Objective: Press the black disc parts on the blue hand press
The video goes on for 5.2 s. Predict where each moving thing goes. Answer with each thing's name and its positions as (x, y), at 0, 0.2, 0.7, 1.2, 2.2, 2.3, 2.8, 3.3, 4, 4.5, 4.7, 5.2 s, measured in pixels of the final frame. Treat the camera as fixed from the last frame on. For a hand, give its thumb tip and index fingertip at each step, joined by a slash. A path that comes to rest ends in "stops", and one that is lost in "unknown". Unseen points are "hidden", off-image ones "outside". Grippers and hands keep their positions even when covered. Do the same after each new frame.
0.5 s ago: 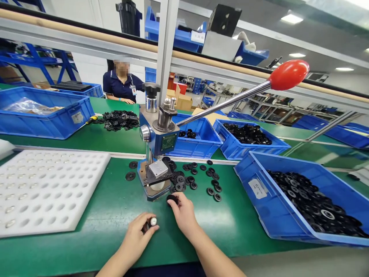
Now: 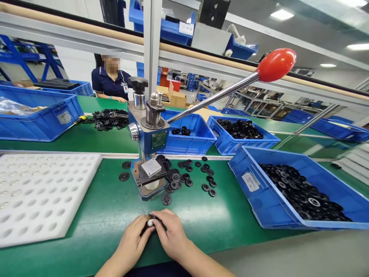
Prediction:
small dark cylindrical part with white metal end: (149, 224) (145, 224) (144, 225) (143, 225) hidden hidden hidden hidden (136, 223) (131, 210) (129, 206) (128, 220)
flat black plastic disc: (155, 219) (150, 216) (151, 219) (152, 219) (141, 213) (142, 213) (144, 214) (143, 214) (142, 215) (139, 205) (127, 201) (134, 212)
black ringed wheel disc: hidden hidden hidden hidden (171, 207) (166, 214) (164, 215) (162, 215) (148, 214) (165, 206) (165, 210) (165, 211)
left hand: (151, 225)/(153, 223) (150, 224)/(150, 226) (152, 228)/(152, 229) (152, 222)/(150, 228) (145, 218)/(145, 214) (145, 218)/(145, 211) (147, 216)/(144, 222) (147, 215)/(144, 221) (144, 219)/(148, 219) (142, 211)/(144, 207) (134, 205)/(137, 201) (141, 212)/(138, 218)
right hand: (154, 220)/(148, 212) (155, 226)/(147, 213) (147, 254)/(147, 221) (152, 243)/(150, 213) (169, 213)/(172, 198) (163, 219)/(165, 203) (156, 221)/(159, 206) (161, 219)/(160, 208) (142, 223)/(144, 209) (162, 215)/(161, 203) (164, 214)/(163, 204) (158, 219)/(164, 206)

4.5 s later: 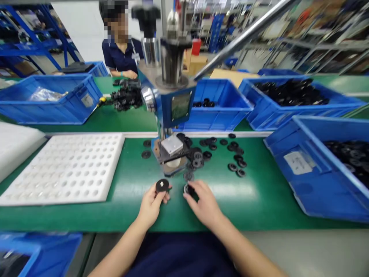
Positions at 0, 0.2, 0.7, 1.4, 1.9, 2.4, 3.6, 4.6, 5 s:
small dark cylindrical part with white metal end: (156, 191) (154, 186) (154, 199) (161, 199) (163, 199) hidden hidden hidden hidden
flat black plastic disc: (163, 186) (151, 182) (159, 193) (167, 193) (169, 195) (171, 196) (168, 205) (171, 204) (173, 204)
black ringed wheel disc: (189, 189) (189, 192) (189, 193) (189, 192) (191, 192) (189, 192) (170, 206) (173, 205) (176, 204)
left hand: (166, 192)/(168, 189) (159, 187)/(161, 183) (166, 194)/(163, 198) (168, 196)/(167, 200) (168, 198)/(167, 201) (170, 200)/(173, 202) (171, 203)/(175, 203) (171, 204)/(174, 209) (174, 206)/(172, 213)
right hand: (186, 197)/(184, 186) (188, 196)/(187, 186) (183, 200)/(188, 188) (186, 198)/(190, 187) (187, 198)/(190, 187) (187, 200)/(189, 189) (168, 210)/(169, 202) (170, 211)/(171, 202) (174, 209)/(173, 199)

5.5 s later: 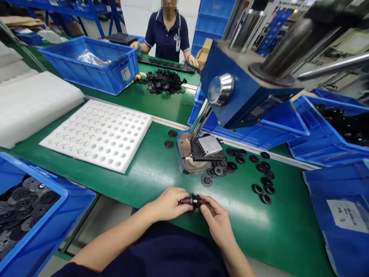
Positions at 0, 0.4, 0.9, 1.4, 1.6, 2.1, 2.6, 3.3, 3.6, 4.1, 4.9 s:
small dark cylindrical part with white metal end: (188, 201) (179, 187) (208, 139) (216, 137) (214, 136) (214, 139) (213, 139) (211, 138) (208, 138) (214, 139) (212, 138)
flat black plastic disc: (193, 202) (185, 186) (215, 149) (220, 148) (216, 147) (212, 146) (213, 148) (210, 146) (209, 145) (214, 148) (211, 146)
black ringed wheel disc: (198, 202) (191, 186) (216, 154) hidden hidden hidden hidden hidden hidden hidden hidden
steel press lever with red knob: (340, 69) (340, 69) (340, 69) (340, 69) hidden outside (339, 160) (294, 165) (274, 158) (265, 155) (266, 158)
left hand: (193, 206)/(186, 209) (183, 195)/(181, 187) (220, 148)/(209, 139) (231, 148)/(219, 140) (223, 147)/(217, 142) (220, 146)/(219, 145) (219, 145)/(218, 143) (218, 144)/(215, 139) (217, 145)/(212, 140) (222, 145)/(214, 142) (218, 145)/(211, 144)
right hand: (201, 206)/(197, 197) (211, 197)/(201, 195) (216, 199)/(204, 196) unknown

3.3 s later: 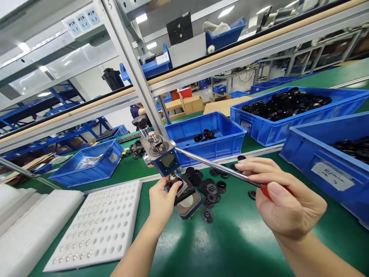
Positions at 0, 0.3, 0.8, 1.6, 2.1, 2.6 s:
steel press lever with red knob: (225, 169) (218, 169) (215, 169) (219, 170) (215, 168) (219, 172)
left hand: (178, 181)/(177, 176) (179, 181)/(177, 178) (179, 180)/(176, 180) (180, 180)/(176, 182) (180, 180)/(174, 183) (182, 178)/(176, 179)
right hand: (266, 180)/(253, 178) (265, 186)/(250, 180) (261, 187)/(248, 183) (254, 191)/(243, 188) (252, 188)/(240, 192) (247, 190)/(237, 188)

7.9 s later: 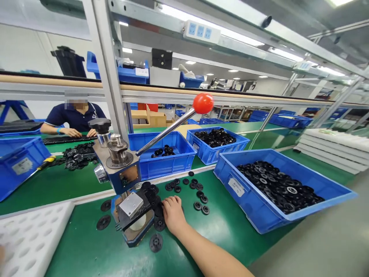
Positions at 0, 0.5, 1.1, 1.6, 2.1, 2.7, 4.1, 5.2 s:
small dark cylindrical part with white metal end: hidden hidden (137, 262) (152, 266) (154, 264) (153, 261) (143, 259) (134, 262)
flat black plastic disc: hidden hidden (156, 255) (164, 248) (162, 251) (158, 250) (149, 250) (140, 253)
black ringed wheel disc: (197, 206) (197, 206) (197, 206) (197, 206) (197, 206) (197, 206) (197, 206) (178, 236)
right hand: (163, 206)/(160, 204) (161, 209)/(158, 209) (157, 257)/(153, 251) (163, 249)/(162, 247) (162, 255)/(157, 246) (163, 258)/(157, 243) outside/(149, 242) (173, 238)/(172, 227)

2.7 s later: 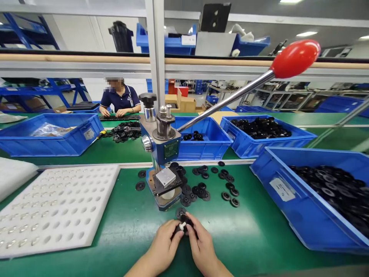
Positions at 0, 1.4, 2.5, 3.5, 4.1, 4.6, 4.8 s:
small dark cylindrical part with white metal end: (180, 228) (172, 223) (166, 223) (170, 230) hidden hidden hidden
flat black plastic disc: (186, 222) (178, 218) (170, 218) (177, 226) (176, 231) stops
black ringed wheel disc: (226, 196) (226, 196) (204, 217) (190, 222) (180, 232) stops
left hand: (181, 232)/(185, 228) (174, 225)/(175, 221) (175, 221)/(174, 217) (178, 229)/(181, 229) (178, 231)/(183, 229) (175, 230)/(183, 230) (174, 230)/(183, 229)
right hand: (190, 229)/(185, 215) (180, 242)/(179, 212) (199, 217)/(199, 207) (186, 229)/(187, 215) (175, 239)/(176, 223) stops

